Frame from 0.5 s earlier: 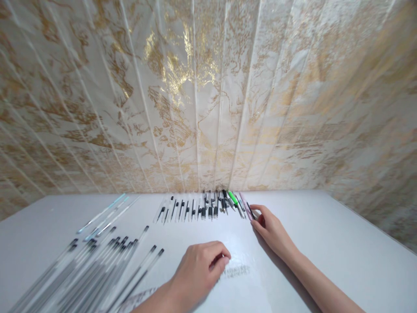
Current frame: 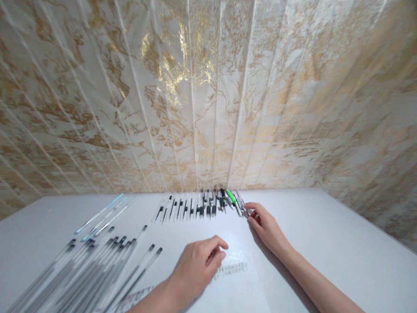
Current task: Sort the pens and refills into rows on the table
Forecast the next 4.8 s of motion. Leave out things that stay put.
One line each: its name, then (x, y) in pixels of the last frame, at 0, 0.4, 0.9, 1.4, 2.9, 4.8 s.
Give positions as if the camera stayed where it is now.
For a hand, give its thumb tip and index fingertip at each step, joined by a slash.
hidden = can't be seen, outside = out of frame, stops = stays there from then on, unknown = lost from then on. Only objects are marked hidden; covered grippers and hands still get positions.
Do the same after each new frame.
small purple pen tip: hidden hidden hidden hidden (205, 263) (266, 213)
left hand: (223, 252)/(228, 254) (219, 237)/(217, 227) (214, 232)/(209, 218) (223, 246)/(219, 224) (204, 229)/(203, 219) (203, 227)/(203, 219)
right hand: (250, 216)/(244, 208) (215, 258)/(211, 248) (212, 266)/(205, 269) (209, 257)/(206, 254) (213, 263)/(212, 265) (270, 216)/(265, 212)

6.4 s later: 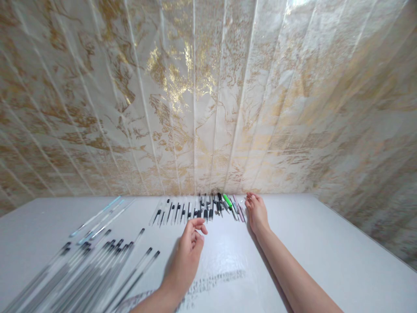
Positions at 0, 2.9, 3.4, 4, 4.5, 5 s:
light blue pen: (96, 217) (93, 203) outside outside outside outside
left hand: (201, 231)/(203, 224) (100, 208)/(95, 203) outside/(214, 308) outside outside (200, 297)/outside
right hand: (251, 196)/(250, 195) (268, 208)/(260, 206) (245, 298)/(238, 304) (250, 292)/(253, 312) (249, 301)/outside (246, 299)/(250, 301)

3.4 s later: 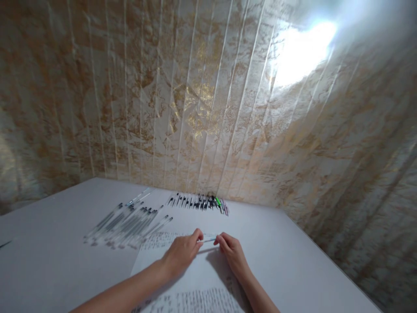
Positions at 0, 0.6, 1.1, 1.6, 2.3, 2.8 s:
light blue pen: (208, 240) (209, 247) (209, 245) (208, 244) (209, 233) (203, 223)
left hand: (200, 245)/(202, 246) (197, 247)/(200, 246) (198, 243)/(196, 247) (197, 233)/(192, 252) (199, 224)/(194, 238) (195, 220)/(192, 234)
right hand: (219, 237)/(215, 246) (221, 235)/(222, 252) (220, 236)/(223, 253) (219, 235)/(222, 247) (217, 226)/(220, 234) (211, 223)/(215, 227)

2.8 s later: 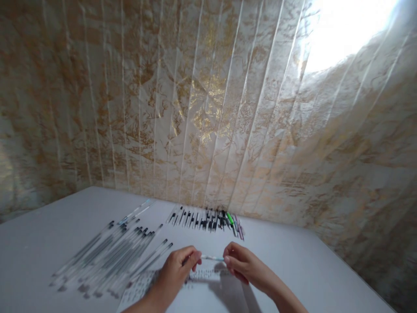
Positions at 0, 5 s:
light blue pen: (213, 258) (245, 229)
right hand: (224, 255)/(229, 259) (255, 237)/(251, 231)

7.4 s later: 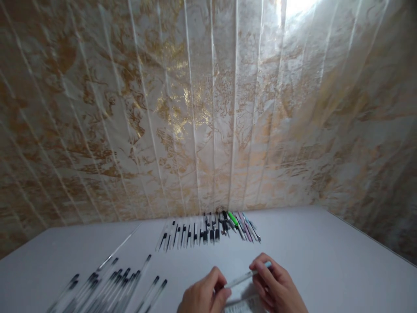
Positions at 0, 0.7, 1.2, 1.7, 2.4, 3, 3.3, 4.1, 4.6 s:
light blue pen: (246, 276) (238, 280) (241, 271) (240, 269) (277, 222) (253, 225) stops
black ink refill: hidden hidden hidden hidden (239, 278) (228, 259) (217, 249) (261, 228) (259, 229)
left hand: (222, 288)/(220, 295) (221, 270)/(214, 295) (218, 267)/(214, 289) (218, 266)/(216, 283) (229, 290)/(222, 302) (226, 271)/(218, 286) (222, 263)/(218, 274) (225, 267)/(221, 282) (212, 257)/(209, 253)
right hand: (257, 257)/(252, 272) (256, 267)/(259, 287) (251, 274)/(253, 278) (254, 264)/(254, 267) (271, 214)/(274, 225) (259, 218)/(253, 218) (218, 250)/(214, 252) (262, 219)/(258, 226) (225, 259)/(215, 245)

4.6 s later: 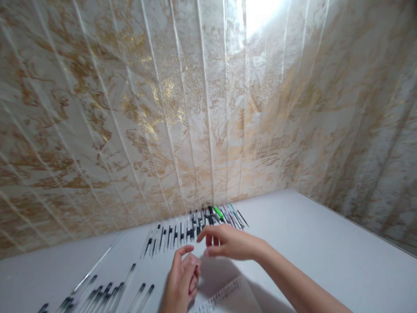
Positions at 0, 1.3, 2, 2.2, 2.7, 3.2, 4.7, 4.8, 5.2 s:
small pale blue pen tip: hidden (196, 279) (229, 222) (252, 210) (248, 218) (246, 218) hidden hidden hidden
white pen: (97, 263) (97, 263) (97, 263) (97, 263) (97, 263) (97, 263) hidden hidden (243, 275)
left hand: (197, 254)/(195, 250) (196, 275)/(192, 254) (185, 283)/(182, 253) (187, 279)/(184, 253) (190, 272)/(185, 252) (190, 270)/(186, 252) unknown
right hand: (209, 252)/(200, 242) (206, 285)/(198, 280) (233, 225)/(231, 225) (253, 208)/(253, 211) (250, 216)/(247, 217) (250, 217)/(243, 214) (260, 214)/(255, 212) (262, 216)/(257, 214) (242, 269)/(233, 274)

